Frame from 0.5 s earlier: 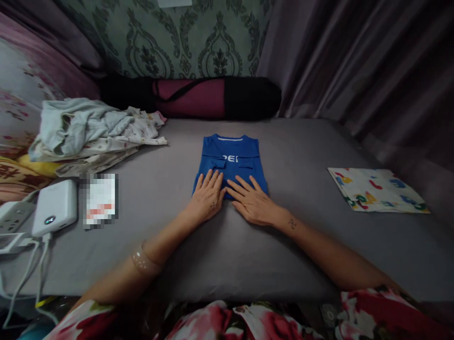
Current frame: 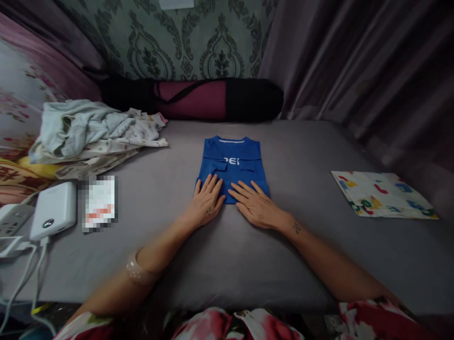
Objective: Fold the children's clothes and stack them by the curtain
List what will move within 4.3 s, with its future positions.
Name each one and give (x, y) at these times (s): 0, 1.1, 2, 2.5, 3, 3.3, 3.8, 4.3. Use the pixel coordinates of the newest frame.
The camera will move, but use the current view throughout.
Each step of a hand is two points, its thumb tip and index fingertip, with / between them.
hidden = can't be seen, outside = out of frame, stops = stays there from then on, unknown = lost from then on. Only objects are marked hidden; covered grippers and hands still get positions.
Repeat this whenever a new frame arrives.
left hand: (224, 196)/(222, 180) (189, 177)/(195, 168) (186, 176)/(191, 174) (201, 181)/(196, 184) (198, 182)/(197, 180) (214, 188)/(214, 174) (222, 205)/(221, 182) (221, 197)/(226, 193)
right hand: (237, 205)/(229, 191) (236, 200)/(222, 188) (198, 198)/(191, 183) (262, 178)/(259, 175) (262, 179)/(257, 173) (246, 189)/(247, 171) (242, 193)/(244, 176) (245, 200)/(235, 187)

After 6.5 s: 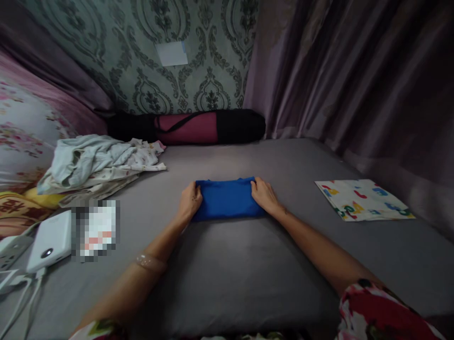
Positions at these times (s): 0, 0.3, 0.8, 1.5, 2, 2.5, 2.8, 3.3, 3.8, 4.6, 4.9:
left hand: (199, 187)/(201, 190) (200, 185)/(200, 186) (198, 184)/(196, 186) (224, 193)/(220, 184) (222, 192)/(220, 183) (222, 192)/(219, 183) (221, 193)/(214, 183) (213, 190)/(203, 182) (199, 182)/(201, 179) (186, 179)/(195, 178) (180, 179)/(191, 178)
right hand: (252, 182)/(253, 184) (251, 181)/(252, 182) (252, 181)/(254, 183) (225, 195)/(222, 184) (227, 193)/(225, 182) (225, 194)/(223, 183) (230, 192)/(233, 180) (238, 188)/(242, 178) (239, 189)/(242, 178) (216, 193)/(221, 182) (203, 193)/(208, 182)

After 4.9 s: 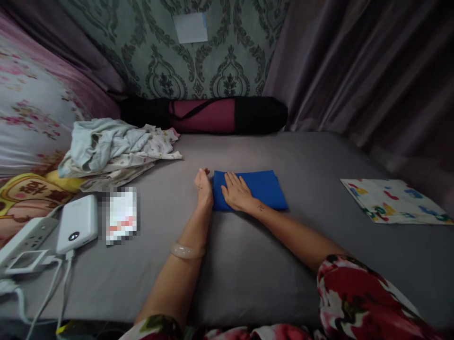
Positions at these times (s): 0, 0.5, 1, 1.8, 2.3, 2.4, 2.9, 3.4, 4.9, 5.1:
left hand: (199, 170)/(208, 169) (196, 170)/(206, 168) (195, 169)/(205, 168) (216, 168)/(222, 171) (227, 177)/(225, 169) (234, 181)/(233, 170) (237, 186)/(234, 177) (236, 170)/(228, 171) (211, 202)/(220, 202) (206, 207)/(217, 207)
right hand: (222, 185)/(226, 174) (209, 188)/(211, 175) (209, 194)/(210, 180) (233, 187)/(236, 176) (253, 181)/(255, 170) (258, 181)/(261, 169) (258, 181)/(262, 172) (262, 176)/(259, 172) (287, 201)/(267, 200) (285, 201)/(267, 202)

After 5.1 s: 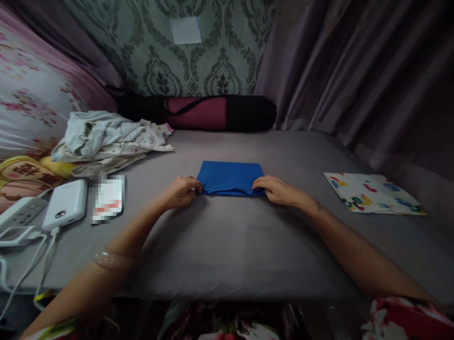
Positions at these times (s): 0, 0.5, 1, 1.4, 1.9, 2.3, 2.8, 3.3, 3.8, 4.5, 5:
left hand: (191, 193)/(202, 194) (227, 172)/(228, 163) (228, 175)/(227, 166) (226, 175)/(220, 165) (214, 171)/(210, 164) (218, 174)/(214, 165) (214, 173)/(213, 166) (190, 170)/(193, 163) (188, 172)/(192, 165) (202, 171)/(197, 177) unknown
right hand: (267, 190)/(251, 191) (230, 174)/(229, 163) (230, 176)/(229, 166) unknown

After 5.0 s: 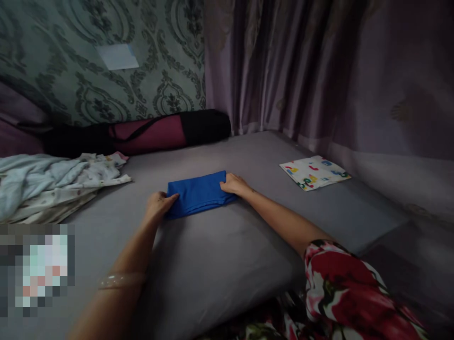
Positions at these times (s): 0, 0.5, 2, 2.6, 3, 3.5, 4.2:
blue child's shirt: (199, 194) (208, 192) (317, 169) (316, 170) (319, 171) stops
right hand: (219, 184)/(224, 181) (230, 176)/(231, 179) unknown

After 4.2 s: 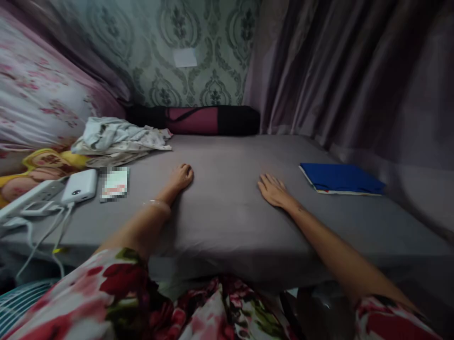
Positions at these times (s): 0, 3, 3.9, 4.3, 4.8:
white child's shirt: (112, 134) (130, 99) (197, 144) (204, 146) (231, 142)
left hand: (193, 171)/(193, 170) (124, 87)/(125, 92) (211, 132)/(213, 135) (216, 136)/(213, 134) (225, 163)/(225, 163)

